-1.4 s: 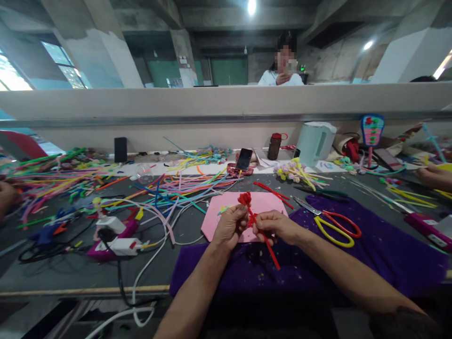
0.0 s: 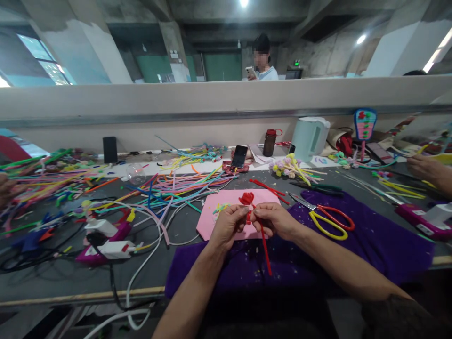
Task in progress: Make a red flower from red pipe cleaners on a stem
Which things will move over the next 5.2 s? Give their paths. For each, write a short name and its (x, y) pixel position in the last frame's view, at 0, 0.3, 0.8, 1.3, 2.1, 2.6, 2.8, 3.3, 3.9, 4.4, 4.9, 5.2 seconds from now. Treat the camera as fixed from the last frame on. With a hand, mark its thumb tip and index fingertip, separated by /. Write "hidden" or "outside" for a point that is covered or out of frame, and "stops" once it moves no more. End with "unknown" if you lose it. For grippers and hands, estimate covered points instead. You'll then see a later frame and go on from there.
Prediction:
red pipe cleaner flower with stem: (254, 217) (261, 217) (256, 219) (256, 223) (248, 218) (241, 218) (240, 219) (245, 225) (244, 224) (242, 225) (235, 222) (236, 223)
scissors with yellow and red handles: (319, 213) (319, 213) (319, 213) (319, 213) (319, 213) (319, 213) (319, 213) (321, 212) (319, 210) (348, 210) (273, 198) (270, 205)
left hand: (249, 208)/(248, 216) (249, 207)/(249, 215) (250, 208)/(248, 214) (252, 208)/(249, 216) (249, 207)/(251, 209) (243, 204)/(244, 205) (243, 204)/(245, 205) (247, 209)/(250, 211) (247, 209)/(250, 210) (245, 208)/(249, 210) (237, 205)/(241, 207) (239, 205)/(241, 208)
right hand: (255, 212)/(252, 220) (258, 208)/(255, 218) (255, 213)/(251, 224) (253, 216)/(250, 227) (261, 219)/(259, 224) unknown

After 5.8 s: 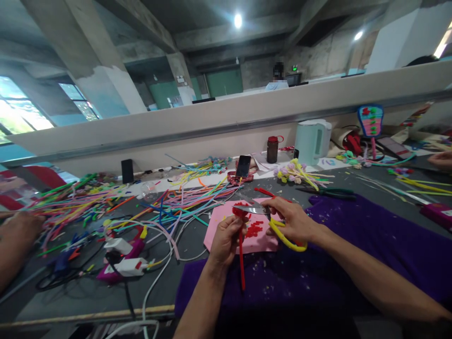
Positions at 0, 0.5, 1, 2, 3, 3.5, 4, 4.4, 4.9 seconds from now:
red pipe cleaner flower with stem: (241, 236) (240, 237) (240, 238) (240, 233) (237, 232) (238, 234) (240, 234) (244, 224) (245, 235)
scissors with yellow and red handles: (272, 218) (272, 219) (272, 219) (280, 210) (273, 219) (272, 222) (279, 218) (273, 223) (267, 228)
left hand: (242, 220)/(246, 222) (241, 220)/(245, 223) (241, 220)/(245, 223) (241, 221)/(242, 222) (238, 220)/(234, 219) (241, 223)/(240, 221) (242, 221)/(240, 223) (241, 218)/(243, 218) (242, 219)/(241, 224)
right hand: (269, 229)/(261, 206) (269, 231)/(262, 208) (269, 233)/(261, 208) (274, 220)/(269, 200) (267, 231)/(262, 208) (270, 235)/(263, 210) (274, 228)/(266, 206) (268, 233)/(263, 212) (263, 241)/(259, 215)

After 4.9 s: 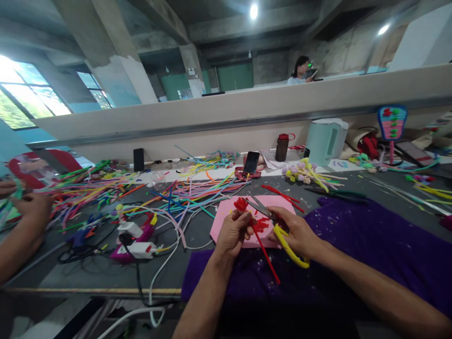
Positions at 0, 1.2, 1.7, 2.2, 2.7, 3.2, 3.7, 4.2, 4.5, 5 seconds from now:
left hand: (251, 213)/(249, 218) (251, 211)/(253, 214) (254, 213)/(256, 216) (258, 215)/(260, 216) (257, 215)/(260, 217) (257, 214)/(259, 215) (250, 211)/(255, 211) stops
right hand: (271, 236)/(267, 210) (269, 233)/(268, 206) (269, 234)/(268, 207) (270, 231)/(268, 208) (270, 230)/(268, 207) (272, 230)/(268, 210) (274, 226)/(273, 203) (271, 230)/(270, 208) stops

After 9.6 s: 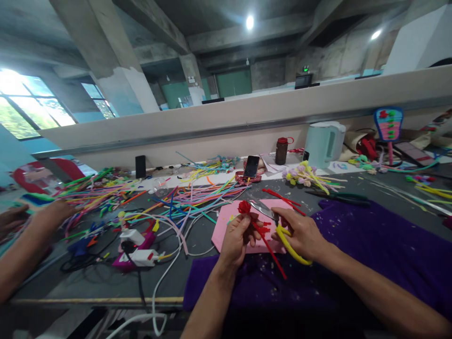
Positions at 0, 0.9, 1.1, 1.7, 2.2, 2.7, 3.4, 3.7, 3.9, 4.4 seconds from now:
left hand: (251, 217)/(256, 218) (254, 218)/(258, 219) (254, 218)/(259, 220) (249, 216)/(255, 218) (250, 217)/(258, 217) (252, 217)/(260, 222) (256, 220)/(263, 228) (257, 221)/(264, 230) stops

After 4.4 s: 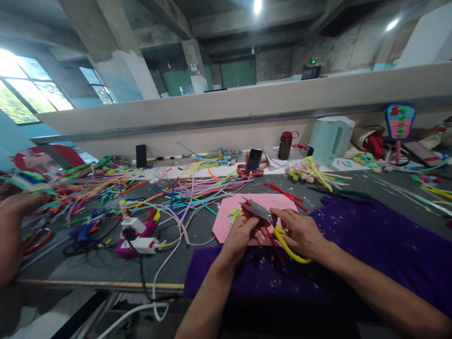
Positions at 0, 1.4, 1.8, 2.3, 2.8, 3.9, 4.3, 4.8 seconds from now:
red pipe cleaner flower with stem: (260, 226) (257, 221) (257, 222) (257, 222) (257, 221) (260, 228) (260, 228) (272, 227)
scissors with yellow and red handles: (275, 224) (276, 225) (276, 225) (276, 226) (275, 225) (285, 218) (284, 220) (287, 221)
left hand: (262, 216)/(270, 223) (264, 218)/(269, 221) (262, 218)/(269, 224) (264, 219)/(270, 222) (263, 218)/(271, 223) (258, 215)/(265, 212) (255, 213)/(264, 210) (266, 212)/(273, 206)

